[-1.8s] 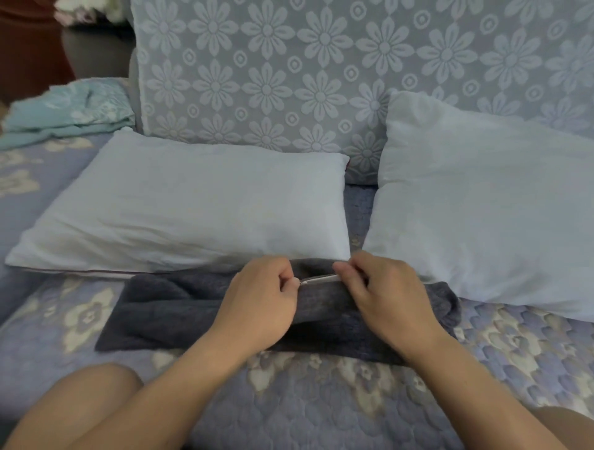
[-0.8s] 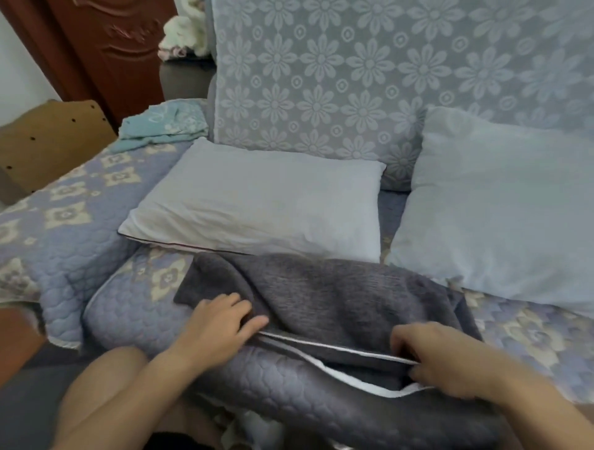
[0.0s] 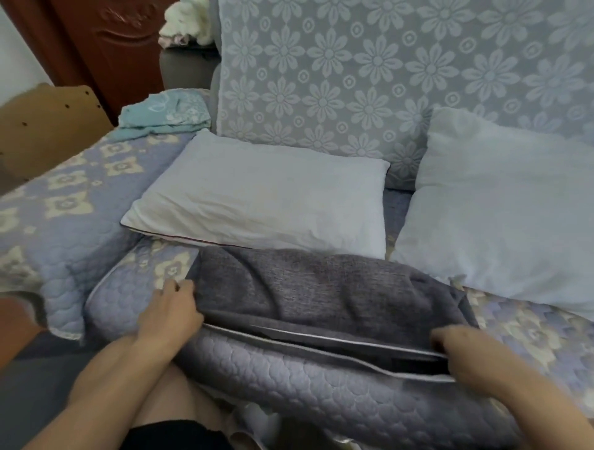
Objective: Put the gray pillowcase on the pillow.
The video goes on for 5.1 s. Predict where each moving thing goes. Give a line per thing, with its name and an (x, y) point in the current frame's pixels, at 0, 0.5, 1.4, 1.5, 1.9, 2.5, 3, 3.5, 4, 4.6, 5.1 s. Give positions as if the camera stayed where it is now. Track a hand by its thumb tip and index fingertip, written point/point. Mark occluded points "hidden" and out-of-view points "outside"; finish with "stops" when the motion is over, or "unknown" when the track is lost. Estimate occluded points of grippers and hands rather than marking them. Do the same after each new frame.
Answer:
gray zippered pillowcase: (329, 302) (305, 315) (318, 324) (321, 339) (171, 246) (173, 185) outside outside outside outside (399, 207)
white pillow with red piping: (269, 197) (243, 195) (408, 203) (420, 243) (422, 208) (338, 247) stops
left hand: (192, 310)/(191, 293) (182, 326)/(194, 298) (207, 293)/(200, 301) (210, 293)/(203, 300) outside outside unknown
right hand: (455, 356)/(445, 358) (295, 234)/(312, 199) (538, 218)/(536, 202) (538, 270)/(542, 235) (437, 251)/(422, 218) (384, 347)/(371, 300) outside unknown

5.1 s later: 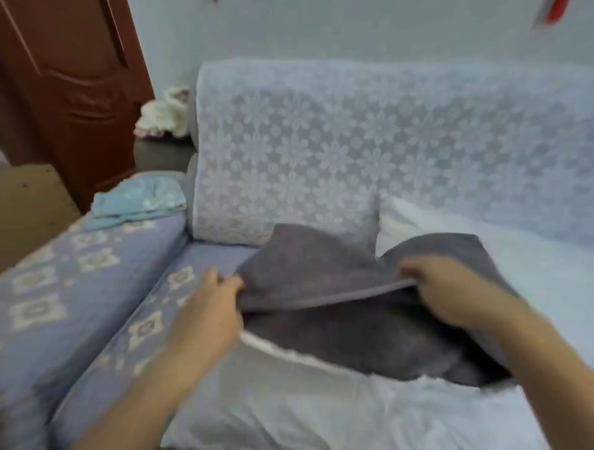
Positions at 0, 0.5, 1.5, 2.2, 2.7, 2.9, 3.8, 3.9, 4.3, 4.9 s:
gray zippered pillowcase: (371, 306) (365, 313) (391, 288) (420, 308) (430, 308) (425, 306) (418, 310) (417, 311) (406, 314) (402, 313)
left hand: (222, 311)/(238, 293) (263, 310)/(272, 304) (265, 289)/(271, 275) (304, 300)/(316, 286) (336, 316)/(322, 304) (324, 320)/(314, 280) (323, 303)/(299, 283) (306, 297)/(288, 283) (264, 306)/(275, 278) (286, 305)/(284, 286)
right hand: (420, 282)/(393, 287) (379, 307)/(361, 300) (326, 304)/(326, 284) (356, 292)/(343, 276) (352, 279)/(351, 265) (338, 300)/(336, 279) (347, 282)/(337, 263) (344, 283)/(336, 269) (330, 319)/(320, 305) (327, 310)/(312, 293)

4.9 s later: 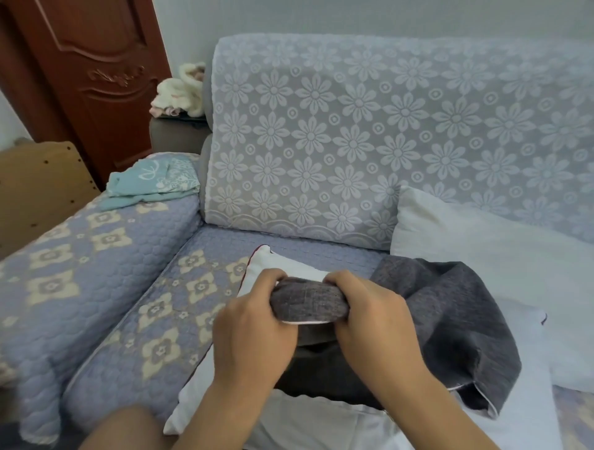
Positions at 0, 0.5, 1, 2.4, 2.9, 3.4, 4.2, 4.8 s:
gray zippered pillowcase: (422, 320) (344, 235) (319, 184) (283, 272) (289, 281) (279, 314) (283, 358) (293, 323)
white pillow with red piping: (329, 418) (329, 418) (329, 418) (329, 418) (329, 418) (329, 418) (375, 402) (364, 402)
left hand: (294, 301)/(293, 280) (272, 128)/(273, 129) (241, 200)/(245, 192) (235, 324)/(239, 316) (224, 334)/(230, 321) (209, 416)/(216, 410) (230, 328)/(222, 322) (171, 304)/(170, 307)
right hand: (338, 310)/(323, 290) (336, 132)/(331, 132) (287, 202)/(282, 189) (319, 282)/(301, 254) (346, 294)/(340, 281) (334, 331)/(328, 331) (364, 251)/(384, 271) (475, 286)/(481, 283)

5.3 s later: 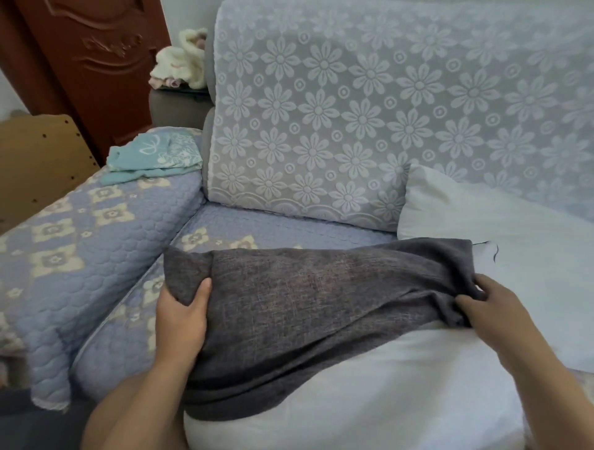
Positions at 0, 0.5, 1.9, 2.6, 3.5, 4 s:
gray zippered pillowcase: (311, 306) (307, 289) (286, 325) (319, 264) (305, 259) (302, 272)
white pillow with red piping: (376, 376) (359, 368) (300, 404) (348, 362) (296, 354) (296, 354)
left hand: (207, 276)/(190, 272) (266, 343)/(248, 308) (191, 389)/(183, 370) (203, 324)/(212, 329) (213, 341)/(215, 366) (225, 369)/(219, 389)
right hand: (461, 305)/(453, 294) (450, 287)/(455, 276) (215, 268)/(241, 268) (310, 167)/(318, 176) (244, 280)/(238, 273) (236, 337)/(223, 321)

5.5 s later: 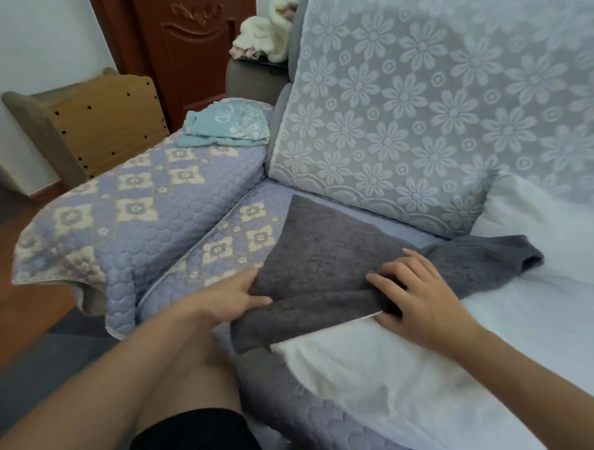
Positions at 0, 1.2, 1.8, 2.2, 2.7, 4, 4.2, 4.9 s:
gray zippered pillowcase: (357, 269) (355, 312) (412, 246) (438, 243) (377, 240) (293, 252) (336, 267) (321, 251)
white pillow with red piping: (432, 371) (465, 431) (450, 386) (438, 363) (379, 335) (384, 340) (357, 350) (396, 370)
left hand: (269, 304)/(279, 281) (386, 275)/(354, 280) (423, 214)/(407, 218) (429, 229)/(429, 210) (385, 204)/(390, 214) (316, 205)/(311, 216) (351, 214)/(360, 209) (386, 273)/(382, 261)
right hand: (379, 301)/(375, 274) (528, 344)/(527, 353) (483, 357)/(500, 370) (396, 263)/(417, 248) (380, 270)/(399, 261) (431, 264)/(429, 269) (408, 323)/(403, 324) (443, 315)/(449, 307)

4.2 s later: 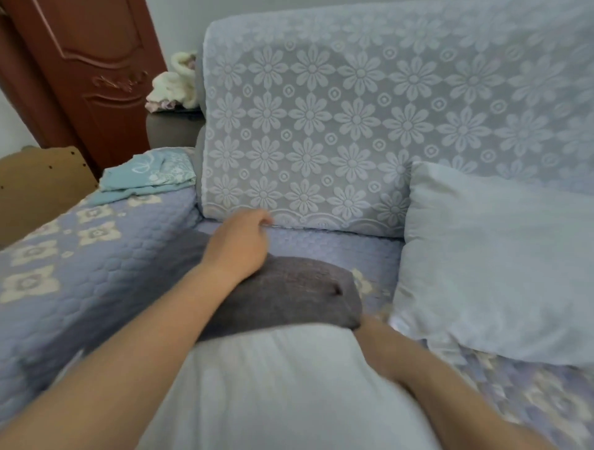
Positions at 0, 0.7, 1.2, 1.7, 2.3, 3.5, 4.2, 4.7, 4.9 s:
gray zippered pillowcase: (260, 292) (237, 278) (243, 279) (256, 283) (263, 288) (255, 289) (251, 288) stops
white pillow with red piping: (283, 385) (338, 396) stops
left hand: (262, 231)/(273, 224) (316, 285)/(313, 274) (335, 279)/(334, 285) (374, 292)/(363, 283) (358, 306)/(368, 287) (316, 277)/(322, 258) (325, 276)/(326, 257) (343, 291)/(338, 294) (324, 283)/(326, 287)
right hand: (351, 335)/(350, 337) (383, 316)/(386, 305) (361, 313)/(371, 284) (356, 303)/(368, 295) (384, 314)/(382, 291) (344, 321)/(346, 299) (357, 308)/(356, 298) (380, 306)/(367, 281) (365, 319)/(351, 305)

